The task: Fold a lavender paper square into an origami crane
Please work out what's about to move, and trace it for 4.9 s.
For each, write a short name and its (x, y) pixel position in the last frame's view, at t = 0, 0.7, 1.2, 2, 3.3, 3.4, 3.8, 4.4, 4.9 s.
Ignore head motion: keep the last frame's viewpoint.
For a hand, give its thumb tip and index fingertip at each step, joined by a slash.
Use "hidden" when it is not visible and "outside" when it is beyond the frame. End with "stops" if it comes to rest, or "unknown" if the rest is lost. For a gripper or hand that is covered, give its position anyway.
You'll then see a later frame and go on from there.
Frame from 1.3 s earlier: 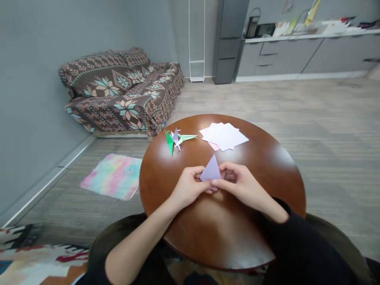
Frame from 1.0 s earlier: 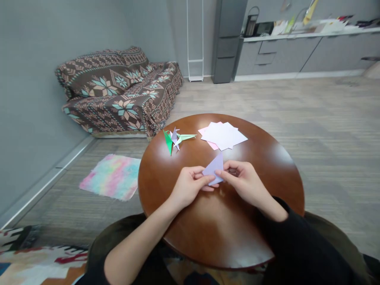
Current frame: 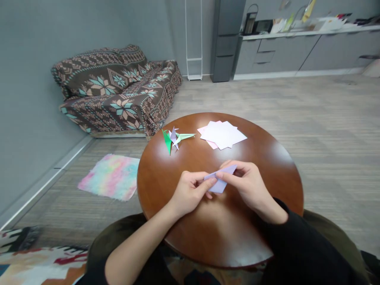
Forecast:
lavender folded origami paper: (219, 180) (214, 183) (212, 175) (211, 175) (215, 169) (219, 171) (215, 167) (217, 185) (220, 181)
left hand: (219, 179)/(219, 191) (222, 185)/(216, 187) (213, 173)/(214, 174) (210, 171)/(209, 175) (221, 180)/(216, 183) (224, 184)/(219, 185) (209, 168)/(206, 169) (209, 173)/(209, 171) (212, 174)/(208, 172)
right hand: (216, 173)/(221, 179) (213, 175)/(218, 179) (213, 172)/(216, 178) (217, 172)/(217, 178) (218, 169)/(222, 174) (213, 176)/(217, 179) (219, 169)/(223, 174) (212, 182)/(216, 188) (213, 176)/(215, 183)

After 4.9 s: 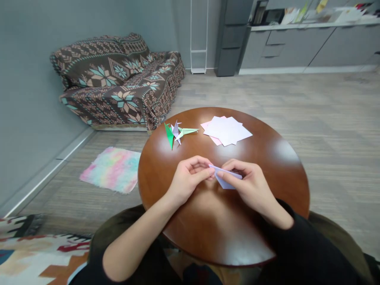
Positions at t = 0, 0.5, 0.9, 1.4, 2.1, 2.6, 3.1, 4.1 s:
lavender folded origami paper: (224, 178) (224, 179) (224, 187) (223, 185) (207, 163) (224, 176) (228, 185) (221, 172)
left hand: (217, 171)/(212, 168) (216, 169)/(212, 171) (219, 172)/(216, 177) (220, 175)/(215, 176) (198, 152)/(195, 156) (221, 172)/(214, 176) (222, 172)/(215, 177) (217, 167)/(218, 167)
right hand: (217, 173)/(219, 180) (217, 174)/(219, 181) (215, 177)/(215, 182) (217, 175)/(218, 179) (230, 163)/(230, 167) (218, 176)/(218, 180) (216, 180)/(218, 187) (220, 168)/(224, 169)

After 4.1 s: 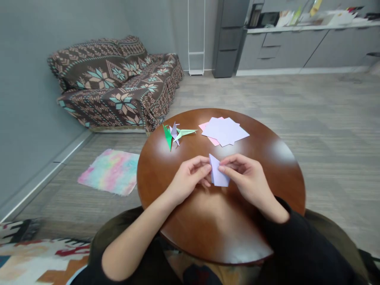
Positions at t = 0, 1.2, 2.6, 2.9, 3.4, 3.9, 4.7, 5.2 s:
lavender folded origami paper: (218, 173) (212, 169) (218, 187) (217, 186) (217, 187) (214, 178) (210, 167) (213, 166)
left hand: (214, 167)/(215, 167) (211, 167)/(212, 161) (216, 172)/(209, 174) (211, 165)/(207, 170) (218, 174)/(211, 176) (208, 164)/(203, 169) (212, 166)/(210, 168) (214, 172)/(207, 159)
right hand: (217, 168)/(221, 169) (215, 174)/(213, 172) (209, 179)/(211, 185) (209, 178)/(213, 185) (210, 179)/(213, 185) (212, 177)/(217, 184) (218, 167)/(220, 173) (217, 169)/(220, 164)

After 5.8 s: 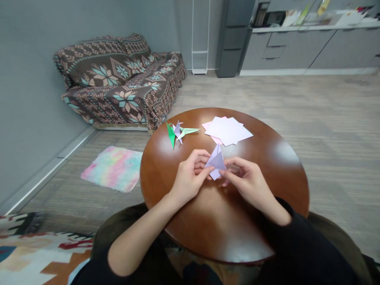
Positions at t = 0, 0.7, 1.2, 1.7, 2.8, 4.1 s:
lavender folded origami paper: (216, 162) (216, 168) (217, 171) (220, 165) (218, 172) (216, 171)
left hand: (216, 168)/(212, 159) (219, 172)/(211, 160) (221, 174)/(216, 171) (216, 164)/(212, 162) (220, 171)/(213, 167) (221, 177)/(218, 170)
right hand: (219, 172)/(221, 169) (218, 171)/(227, 169) (217, 173)/(218, 176) (222, 167)/(227, 175) (222, 169)/(225, 172) (219, 177)/(218, 180)

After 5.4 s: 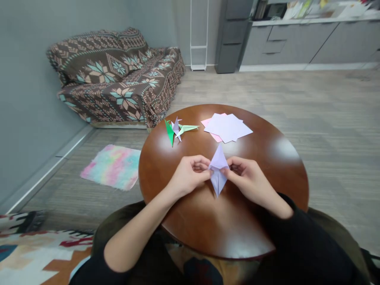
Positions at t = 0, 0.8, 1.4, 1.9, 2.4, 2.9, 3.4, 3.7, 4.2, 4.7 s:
lavender folded origami paper: (218, 169) (221, 170) (212, 162) (213, 163) (213, 170) (214, 166) (218, 160) (217, 164) stops
left hand: (217, 176)/(214, 170) (221, 169)/(212, 174) (217, 167)/(208, 146) (219, 167)/(218, 162) (217, 166)/(224, 177) (218, 167)/(220, 161) (217, 166)/(212, 157) (214, 167)/(217, 162) (219, 173)/(212, 155) (216, 172)/(216, 158)
right hand: (220, 170)/(219, 174) (220, 172)/(220, 175) (233, 161)/(224, 160) (219, 168)/(224, 169) (217, 171)/(217, 176) (218, 169)/(222, 176) (221, 166)/(226, 160) (225, 169)/(226, 148) (222, 165)/(222, 167) (222, 168)/(218, 160)

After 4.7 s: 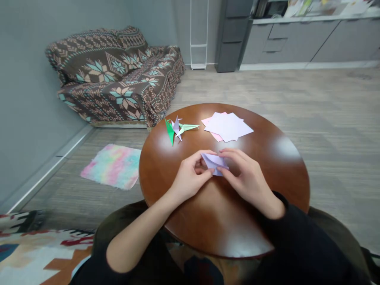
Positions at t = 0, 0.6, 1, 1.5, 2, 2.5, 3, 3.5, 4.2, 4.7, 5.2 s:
lavender folded origami paper: (216, 163) (216, 162) (216, 162) (218, 169) (217, 174) (215, 176) (219, 176) (221, 176) (215, 180) (213, 172) (221, 179)
left hand: (216, 171)/(217, 158) (217, 169)/(219, 155) (217, 168)/(216, 156) (219, 169)/(214, 163) (218, 167)/(209, 159) (220, 172)/(215, 168) (223, 172)/(217, 168) (226, 180)/(220, 178) (227, 177)/(219, 179) (222, 168)/(216, 168) (223, 169)/(220, 171)
right hand: (223, 167)/(219, 159) (224, 165)/(220, 158) (225, 165)/(220, 166) (219, 173)/(224, 172) (216, 175)/(218, 174) (217, 171)/(220, 168) (219, 169)/(219, 170) (227, 161)/(230, 165) (221, 167)/(226, 173) (220, 168)/(222, 166) (220, 169)/(221, 174)

